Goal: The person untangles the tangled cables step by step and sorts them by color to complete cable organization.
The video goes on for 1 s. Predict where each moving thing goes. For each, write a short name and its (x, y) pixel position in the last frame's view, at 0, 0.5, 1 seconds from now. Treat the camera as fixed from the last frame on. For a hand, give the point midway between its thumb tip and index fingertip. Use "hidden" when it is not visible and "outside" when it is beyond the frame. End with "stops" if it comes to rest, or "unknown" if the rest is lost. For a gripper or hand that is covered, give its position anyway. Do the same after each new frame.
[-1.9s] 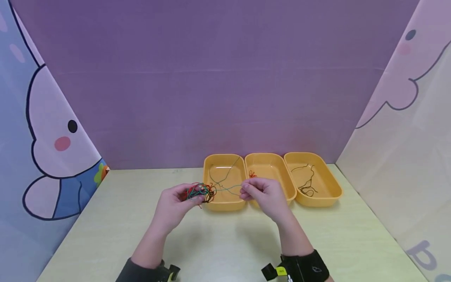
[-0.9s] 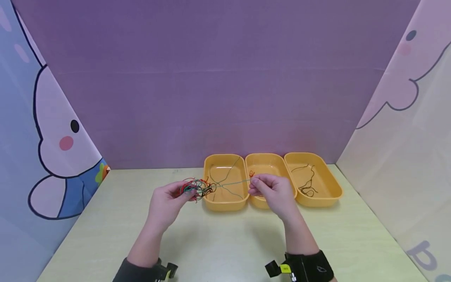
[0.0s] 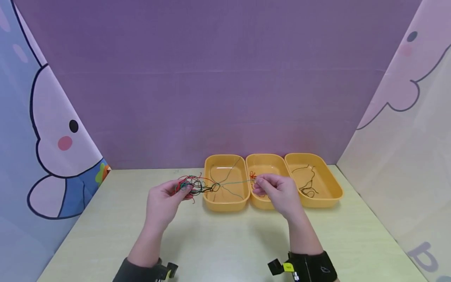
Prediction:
thin green cable: (230, 183) (227, 194) (230, 186)
right hand: (253, 178) (242, 188) (249, 182)

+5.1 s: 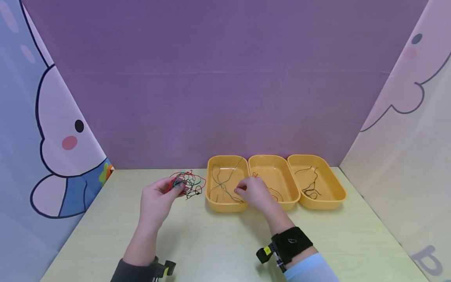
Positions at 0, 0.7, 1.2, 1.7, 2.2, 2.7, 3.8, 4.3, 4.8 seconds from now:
tangled bundle of colored cables: (188, 184) (189, 185) (190, 186) (192, 187) (197, 189) (201, 191) (206, 194) stops
thin red cable: hidden hidden hidden (203, 180) (207, 182) (211, 183) (215, 185) (217, 185) (221, 186)
left hand: (184, 179) (186, 180) (187, 181) (190, 182) (194, 184) (198, 186) (204, 189) stops
right hand: (232, 187) (243, 165) (262, 169) (258, 172) (241, 179) (222, 185) (220, 190) (224, 190) (230, 187)

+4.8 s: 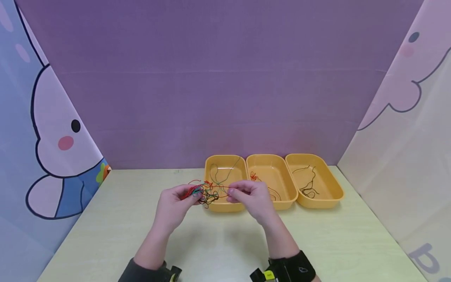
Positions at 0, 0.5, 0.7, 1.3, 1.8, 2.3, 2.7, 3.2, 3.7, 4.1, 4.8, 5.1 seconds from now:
tangled bundle of colored cables: (202, 193) (195, 190) (190, 186) (181, 184) (179, 184) (181, 185) (183, 185) stops
thin red cable: (218, 186) (220, 182) (226, 181) (248, 171) (251, 169) (251, 169) (252, 168) (261, 165) (265, 166) (265, 173) (266, 183) (266, 185)
left hand: (200, 189) (193, 184) (190, 183) (180, 180) (179, 179) (182, 181) (184, 181) stops
right hand: (227, 187) (238, 182) (243, 179) (260, 172) (263, 173) (262, 172) (260, 172) (264, 168) (267, 169) (267, 172) stops

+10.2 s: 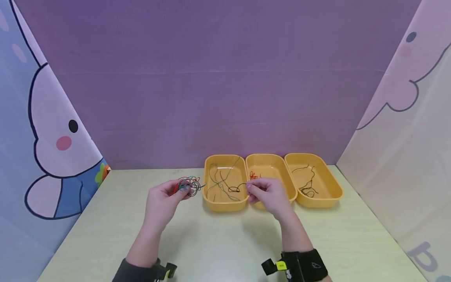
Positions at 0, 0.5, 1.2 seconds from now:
thin black cable: (231, 187) (233, 188) (242, 181)
right hand: (242, 184) (245, 184) (252, 181)

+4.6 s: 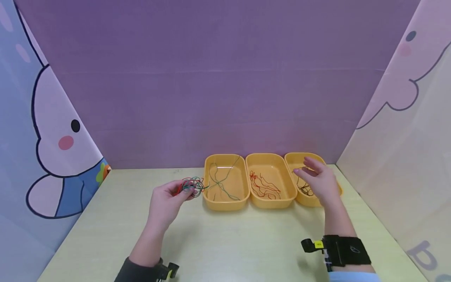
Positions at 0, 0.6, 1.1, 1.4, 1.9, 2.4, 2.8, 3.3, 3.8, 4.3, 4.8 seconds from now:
tangled bundle of colored cables: (192, 186) (193, 187) (194, 188) (195, 188) (198, 190) (203, 192) (204, 192) (203, 191) (200, 189) (199, 188) (194, 188)
thin black cable: hidden hidden hidden hidden (204, 190) (210, 192) (211, 192) (212, 194) (215, 195) (220, 194) (234, 188)
left hand: (193, 183) (194, 183) (195, 184) (196, 185) (199, 186) (204, 188) (205, 188) (205, 189) (201, 188) (201, 188) (195, 187)
right hand: (294, 162) (275, 170) (262, 175) (249, 181) (221, 193) (207, 199) (210, 198) (212, 198) (218, 193) (223, 190) (235, 184)

